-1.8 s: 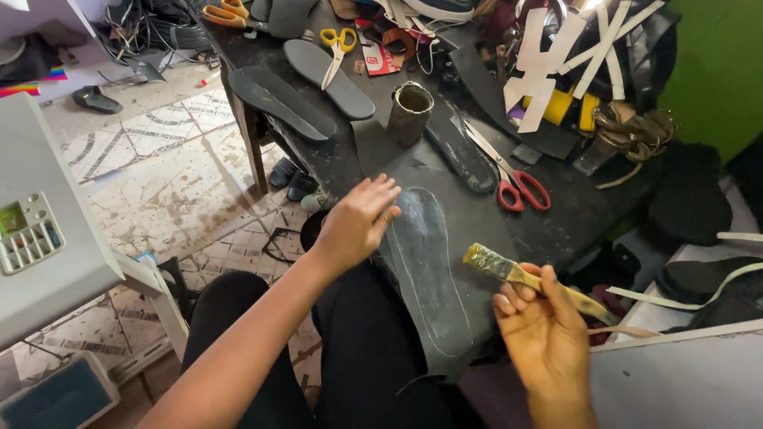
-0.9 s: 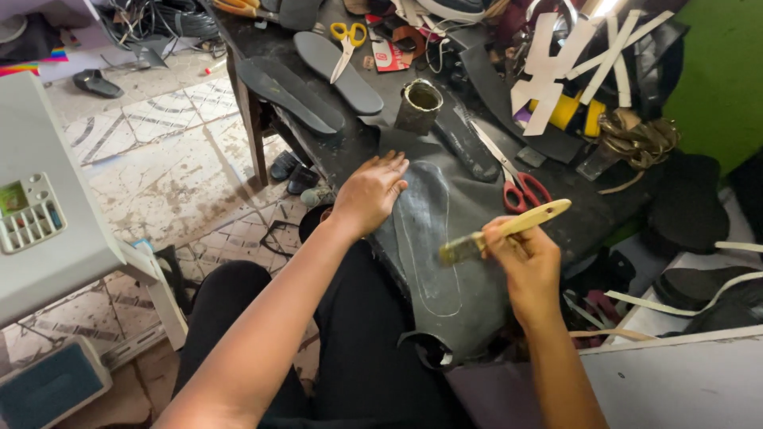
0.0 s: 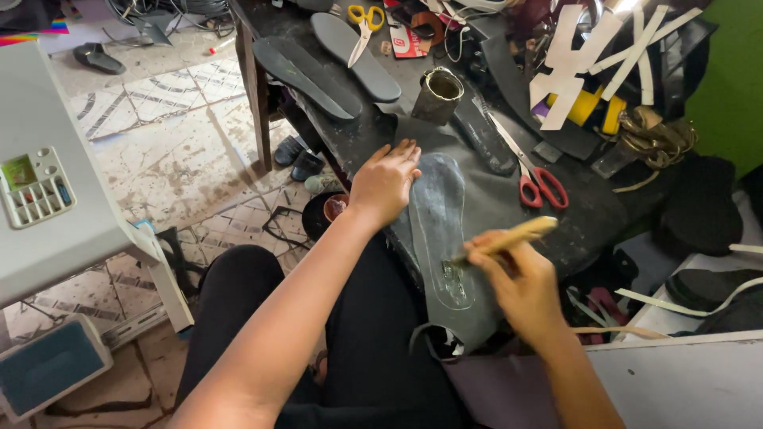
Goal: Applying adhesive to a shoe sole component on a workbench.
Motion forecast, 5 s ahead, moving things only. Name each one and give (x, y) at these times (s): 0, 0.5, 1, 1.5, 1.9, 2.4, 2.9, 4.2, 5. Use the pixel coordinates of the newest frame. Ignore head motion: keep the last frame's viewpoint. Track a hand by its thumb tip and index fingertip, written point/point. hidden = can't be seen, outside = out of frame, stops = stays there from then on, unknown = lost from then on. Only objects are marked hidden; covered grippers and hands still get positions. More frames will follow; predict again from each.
wooden-handled glue brush: (501, 243) (480, 252) (468, 248) (447, 234) (446, 242) (451, 274) (463, 280) (450, 300) (499, 282)
right hand: (477, 256)/(477, 247) (466, 269)/(468, 262) (463, 271)/(460, 263) (440, 258)/(445, 251) (439, 261)/(444, 253) (446, 285)/(449, 278) (461, 301)/(459, 294) (452, 312)/(451, 300) (476, 301)/(479, 292)

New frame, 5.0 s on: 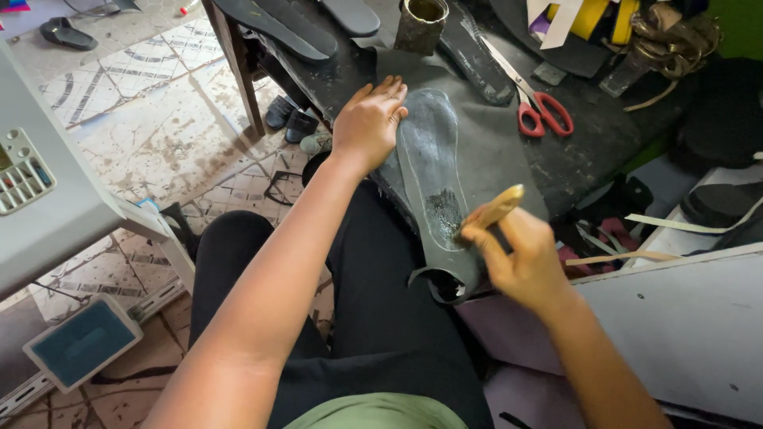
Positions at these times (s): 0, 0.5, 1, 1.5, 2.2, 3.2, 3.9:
wooden-handled glue brush: (491, 212) (497, 196) (481, 158) (476, 141) (478, 150) (450, 154) (432, 133)
right hand: (468, 234)/(471, 224) (474, 216)/(475, 207) (463, 185)/(464, 179) (458, 170)/(462, 161) (455, 170)/(460, 157) (447, 169)/(445, 161) (428, 169)/(433, 157)

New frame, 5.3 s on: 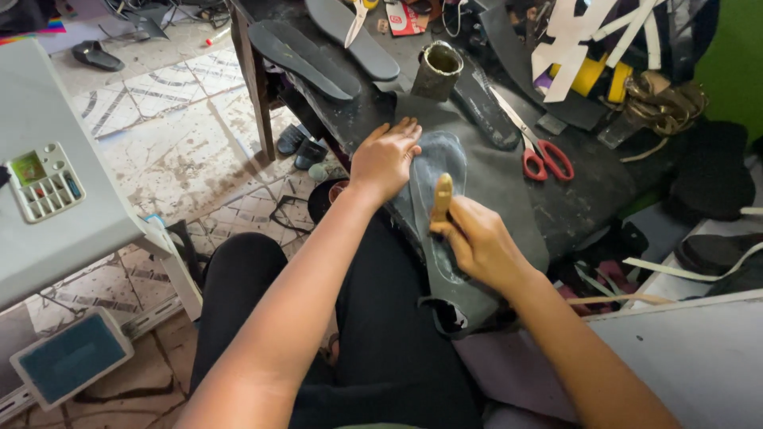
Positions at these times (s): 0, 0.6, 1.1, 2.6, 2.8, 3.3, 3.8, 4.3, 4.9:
wooden-handled glue brush: (441, 203) (524, 245) (488, 250) (493, 228) (559, 216) (495, 225) (530, 221) (500, 250) (498, 242)
right hand: (438, 234)/(443, 226) (493, 257)/(493, 246) (472, 265)/(472, 256) (462, 250)/(471, 240) (504, 233)/(511, 226) (460, 238)/(474, 227) (488, 235)/(502, 222) (481, 261)/(483, 252) (482, 258)/(485, 249)

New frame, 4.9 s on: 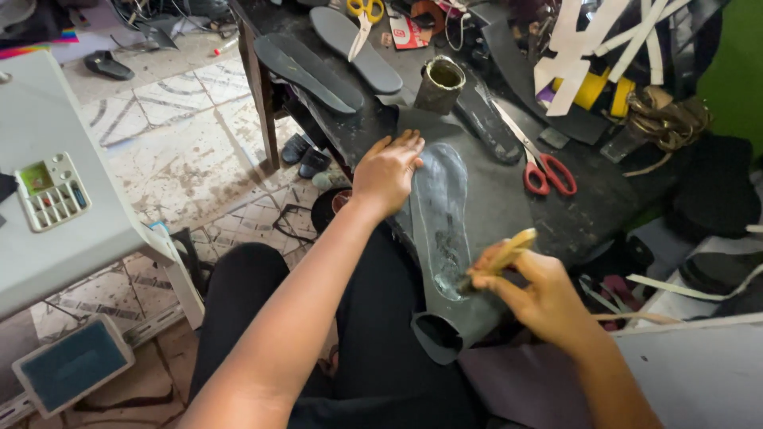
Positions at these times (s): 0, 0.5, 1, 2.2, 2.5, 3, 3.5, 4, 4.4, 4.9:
wooden-handled glue brush: (500, 259) (457, 156) (531, 170) (547, 208) (548, 202) (557, 192) (476, 203) (453, 212) (483, 210) (471, 218)
open glue tin can: (439, 86) (439, 86) (439, 86) (435, 81) (438, 75) (443, 77) (431, 181) (433, 184) (423, 186) (422, 177)
left hand: (414, 162)/(422, 141) (412, 160)/(421, 140) (415, 158)/(422, 138) (432, 93)/(408, 64) (455, 90)/(421, 60) (454, 111)/(421, 51) (427, 214)/(410, 160) (426, 218)/(409, 172) (424, 217)/(401, 170) (417, 205)/(398, 168)
right hand: (484, 274)/(486, 265) (444, 180)/(450, 170) (497, 184)/(503, 177) (568, 205)/(547, 201) (559, 204)/(545, 200) (565, 192)/(565, 183) (450, 203)/(461, 189) (435, 211)/(442, 193) (447, 210)/(460, 195) (491, 210)/(488, 218)

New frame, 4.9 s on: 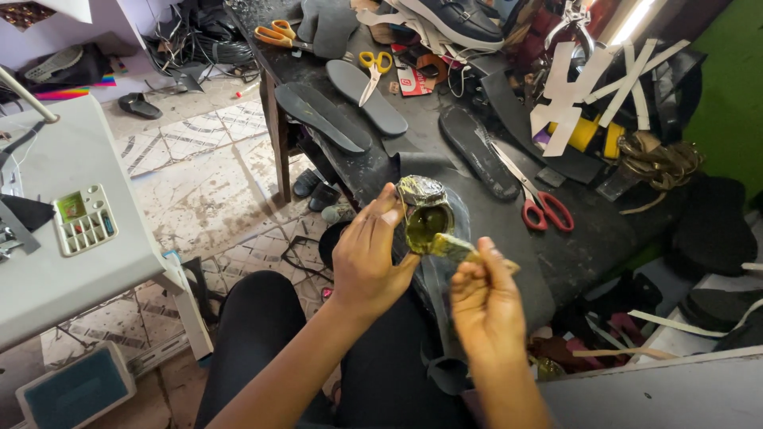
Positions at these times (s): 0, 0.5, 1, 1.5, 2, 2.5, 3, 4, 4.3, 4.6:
wooden-handled glue brush: (473, 254) (584, 124) (603, 119) (540, 210) (535, 203) (486, 219) (480, 195) (486, 230) (479, 195) (490, 244)
open glue tin can: (426, 216) (426, 215) (434, 221) (432, 145) stops
left hand: (421, 241)/(404, 208) (424, 247)/(408, 213) (443, 245)/(414, 204) (455, 165)/(413, 139) (430, 159)/(407, 130) (455, 343)/(450, 335) (489, 383)/(491, 347) (498, 388)/(502, 379) (505, 401)/(500, 378) (507, 402)/(500, 375)
right hand: (493, 246)/(489, 254) (614, 142)/(602, 140) (655, 122)/(644, 122) (574, 209)/(557, 212) (532, 199)/(534, 194) (476, 222)/(483, 206) (465, 210)/(467, 198) (472, 240)/(473, 228) (469, 209)/(472, 197) (476, 255)/(477, 244)

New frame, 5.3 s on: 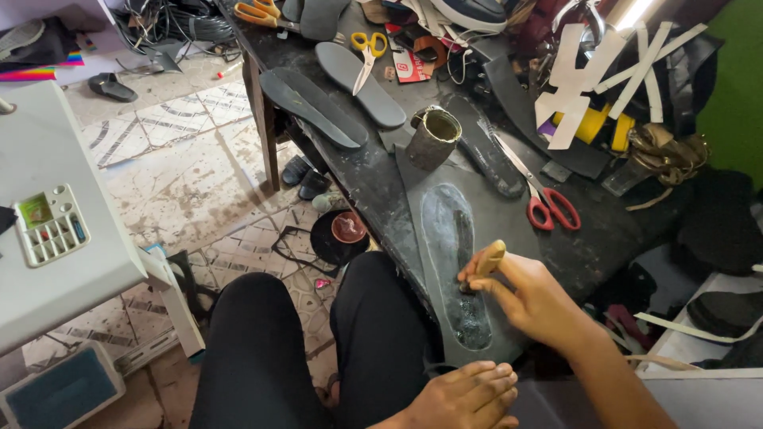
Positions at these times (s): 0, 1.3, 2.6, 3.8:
wooden-handled glue brush: (483, 266) (476, 181) (471, 168) (492, 193)
left hand: (517, 419)/(509, 389) (513, 407)/(507, 394) stops
right hand: (476, 280)/(473, 269) (463, 197)/(463, 184) (461, 181)/(463, 167) (477, 209)/(481, 196)

